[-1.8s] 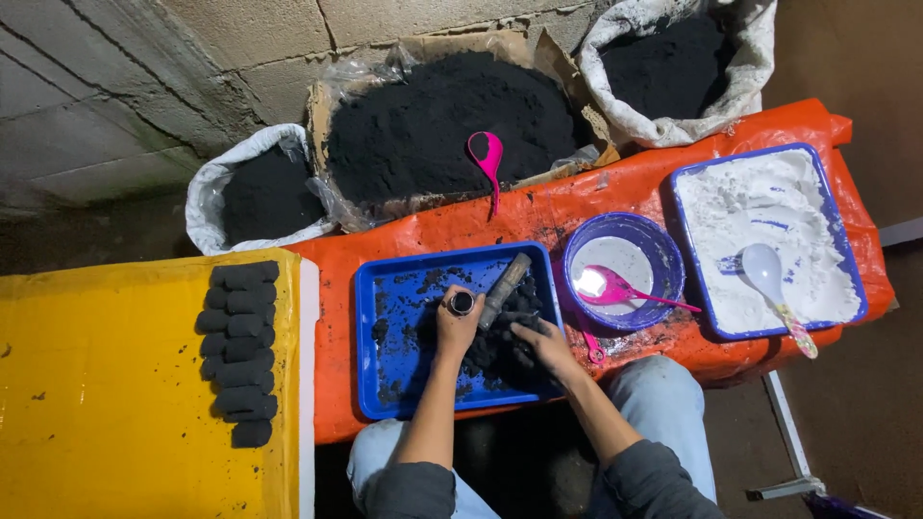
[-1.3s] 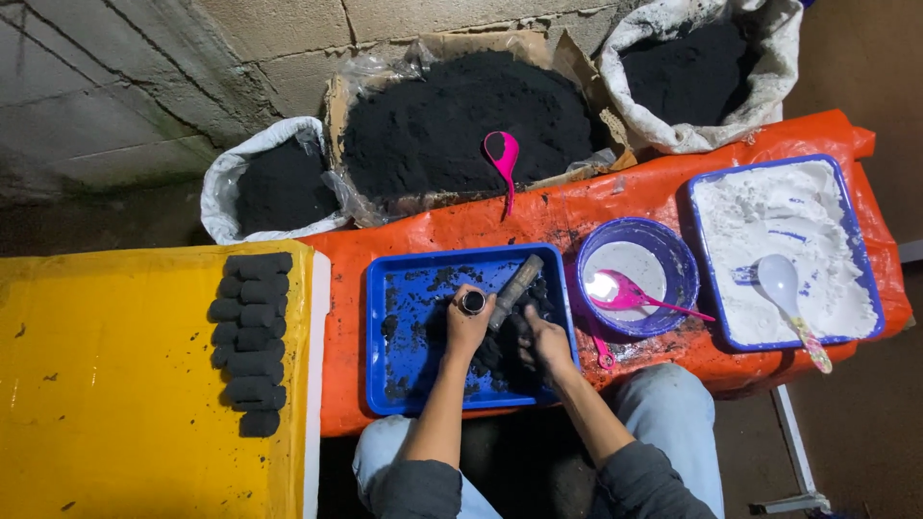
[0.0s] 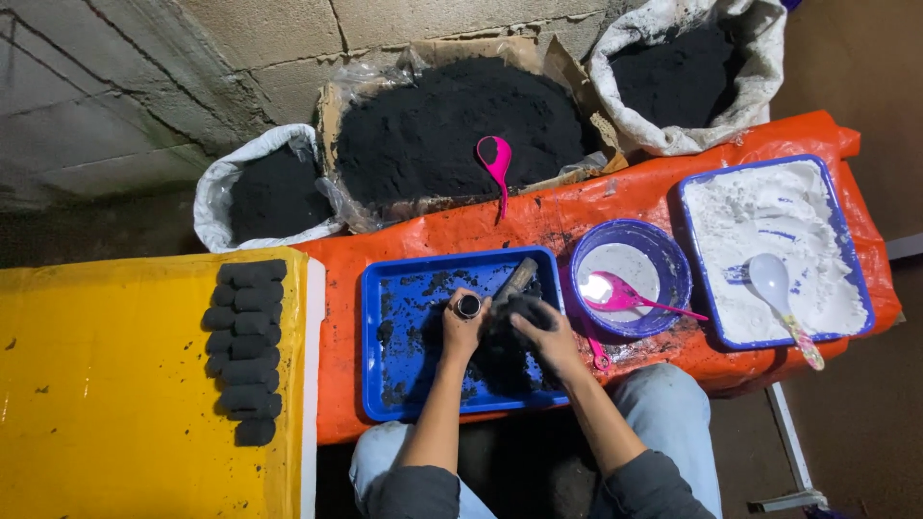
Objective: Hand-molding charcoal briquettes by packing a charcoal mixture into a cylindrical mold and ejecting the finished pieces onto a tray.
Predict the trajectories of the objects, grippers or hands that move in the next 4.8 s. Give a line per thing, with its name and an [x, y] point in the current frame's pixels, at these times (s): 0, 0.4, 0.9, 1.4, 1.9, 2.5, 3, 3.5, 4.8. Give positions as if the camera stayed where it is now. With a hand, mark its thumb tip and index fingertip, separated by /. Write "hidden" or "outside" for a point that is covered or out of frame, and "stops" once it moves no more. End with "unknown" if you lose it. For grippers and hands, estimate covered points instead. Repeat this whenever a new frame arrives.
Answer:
black charcoal briquette lump: [528, 311] [481, 296] [478, 295] [474, 300] [475, 293] [480, 287] [476, 286] [472, 286] hidden
right hand: [509, 315]/[522, 300] [469, 307]/[464, 282] [478, 314]/[471, 288] [486, 312]/[471, 295] [476, 304]/[483, 286] [472, 300]/[472, 289] [472, 298]/[477, 289] [468, 301]/[471, 289] [465, 291]/[466, 284]

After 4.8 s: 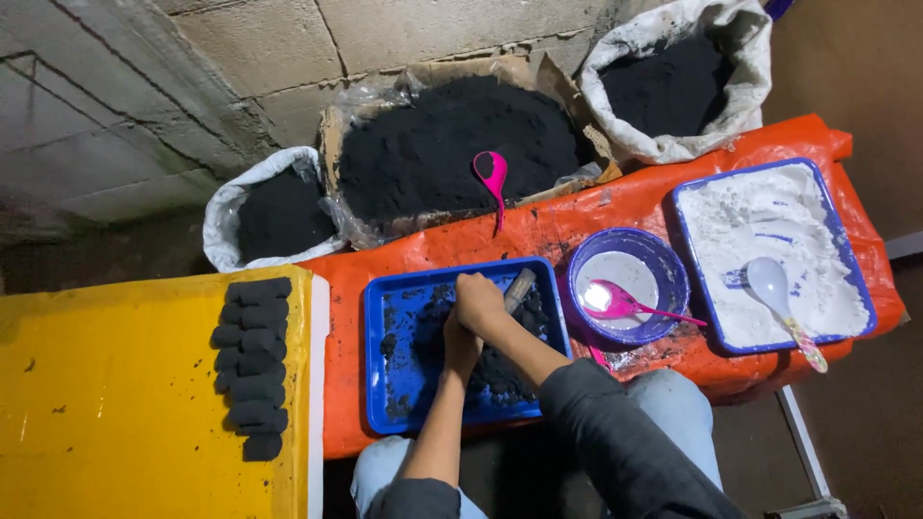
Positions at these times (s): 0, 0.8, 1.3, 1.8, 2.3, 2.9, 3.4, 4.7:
wooden plunger rod: [516, 291] [518, 289] [525, 279] [473, 289] [447, 298] hidden hidden hidden
left hand: [484, 328]/[476, 313] [485, 310]/[477, 313] [488, 314]/[479, 315] [481, 318]/[477, 319] [478, 305]/[475, 302] [466, 302]/[467, 290] [459, 286]/[460, 273] [434, 340]/[437, 333]
right hand: [464, 305]/[466, 297] [512, 337]/[492, 298] [505, 296]/[513, 262] [459, 308]/[459, 279] [433, 325]/[428, 290] [433, 295]/[447, 291] [441, 302]/[449, 288] [446, 298]/[451, 301]

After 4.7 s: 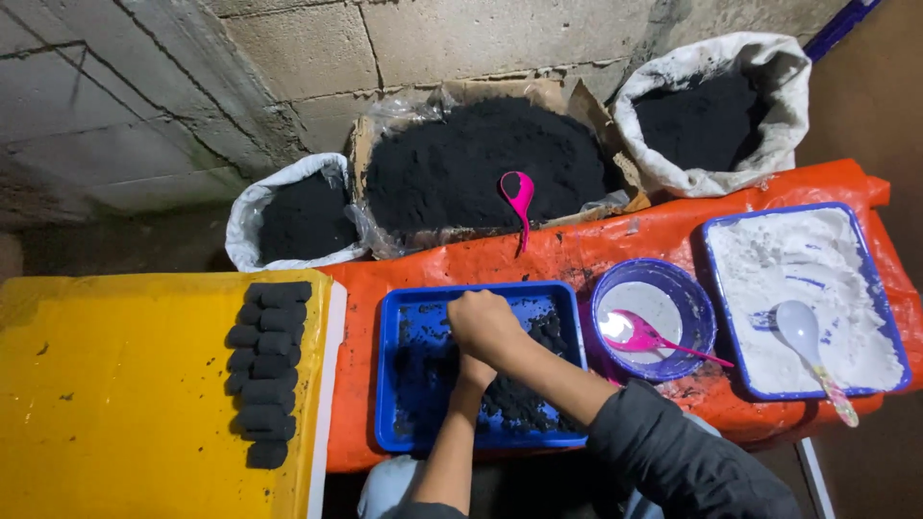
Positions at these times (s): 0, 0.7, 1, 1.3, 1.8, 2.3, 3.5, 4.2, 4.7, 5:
wooden plunger rod: hidden [460, 320] [477, 307] [473, 326] [483, 324] [485, 326] [515, 411] [521, 412] stops
left hand: [446, 365]/[450, 358] [504, 325]/[507, 324] [499, 348]/[505, 342] [496, 346]/[499, 339] [498, 341]/[501, 336] [497, 343]/[501, 338] [489, 330]/[488, 340] [497, 338]/[495, 345] stops
right hand: [464, 325]/[468, 328] [442, 345]/[472, 327] [453, 307]/[463, 327] [449, 322]/[465, 343] [459, 315]/[474, 339] [461, 317]/[472, 340] [513, 414]/[508, 428] [521, 414]/[527, 436] stops

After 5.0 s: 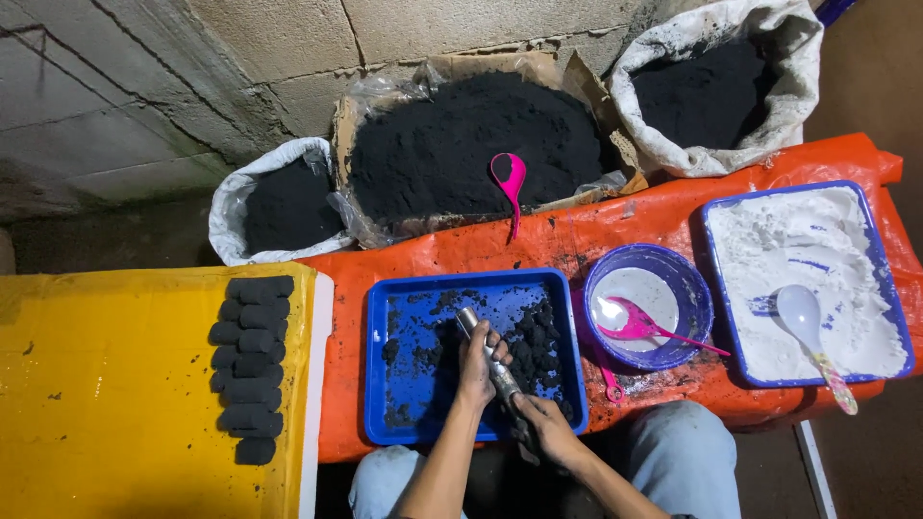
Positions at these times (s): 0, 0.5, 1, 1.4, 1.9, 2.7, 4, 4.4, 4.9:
left hand: [489, 323]/[486, 330] [487, 323]/[484, 328] [486, 324]/[484, 331] [486, 325]/[485, 332] [488, 326]/[486, 333] [487, 327]/[485, 334] [491, 335]/[489, 342] [493, 337]/[491, 346] [493, 342]/[491, 350]
right hand: [515, 395]/[515, 418] [511, 393]/[511, 414] [506, 393]/[503, 414] [506, 392]/[503, 409] [504, 393]/[507, 413] [503, 396]/[513, 401] [499, 391]/[504, 411] [498, 391]/[508, 388] [501, 390]/[508, 380]

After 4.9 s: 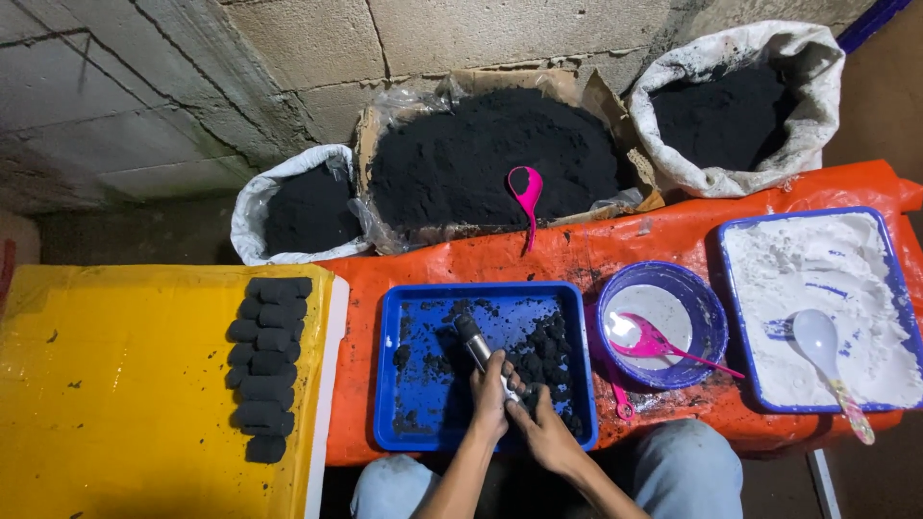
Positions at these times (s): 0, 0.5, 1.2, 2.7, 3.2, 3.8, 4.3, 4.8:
metal cylindrical mold: [490, 363] [492, 365] [496, 372] [519, 386] [528, 377] [533, 370] [538, 369] [541, 366]
wooden plunger rod: [524, 405] [525, 404] hidden [555, 419] [564, 412] [569, 407] stops
black charcoal briquette lump: [466, 326] [467, 329] [469, 334] [469, 345] [467, 346] [469, 350] [464, 346] [464, 344]
left hand: [504, 353]/[502, 360] [503, 355]/[504, 365] [508, 364]/[511, 367] [443, 325]/[454, 326] [457, 332]/[461, 327] [460, 325]/[470, 343] [448, 325]/[464, 348] [474, 332]/[476, 342]
right hand: [511, 400]/[518, 391] [511, 396]/[515, 390] [513, 387]/[508, 383] [530, 412]/[539, 394] [541, 404]/[537, 388] [547, 397]/[540, 384] [551, 396]/[542, 387] [555, 390]/[545, 383]

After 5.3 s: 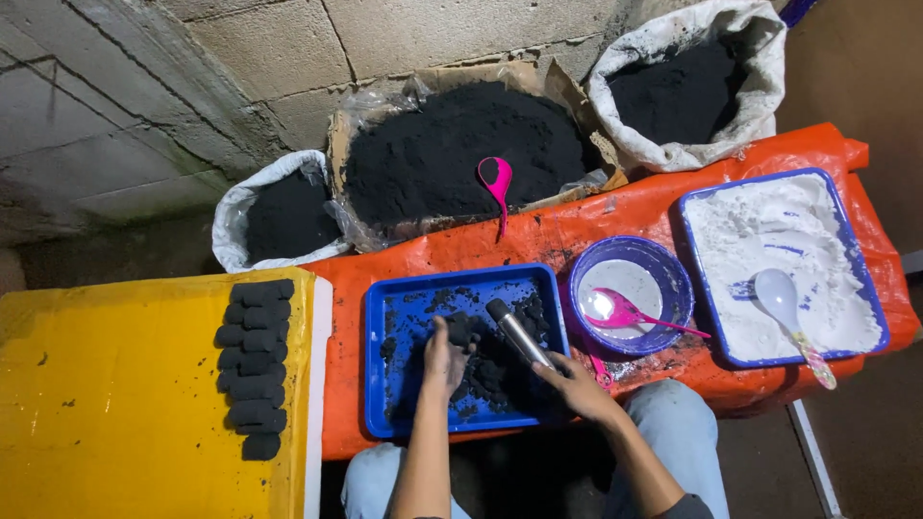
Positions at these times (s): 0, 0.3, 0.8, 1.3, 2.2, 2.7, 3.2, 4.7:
metal cylindrical mold: [526, 343] [524, 350] [501, 374] [488, 376] [488, 373] [477, 364] [479, 368] [530, 339]
wooden plunger rod: [558, 373] [558, 380] [532, 403] [515, 413] [520, 406] [516, 405] [524, 412] [555, 370]
left hand: [438, 313]/[459, 318] [454, 323]/[461, 333] [479, 320]/[477, 328] [477, 324]/[481, 341] [468, 316]/[467, 324] [449, 307]/[453, 316] [432, 314]/[459, 320] [437, 313]/[452, 317]
right hand: [531, 369]/[529, 362] [532, 381]/[530, 373] [498, 408]/[507, 379] [528, 382]/[502, 382] [495, 400]/[494, 399] [509, 416]/[508, 413] [520, 424]/[517, 431] [531, 360]/[539, 352]

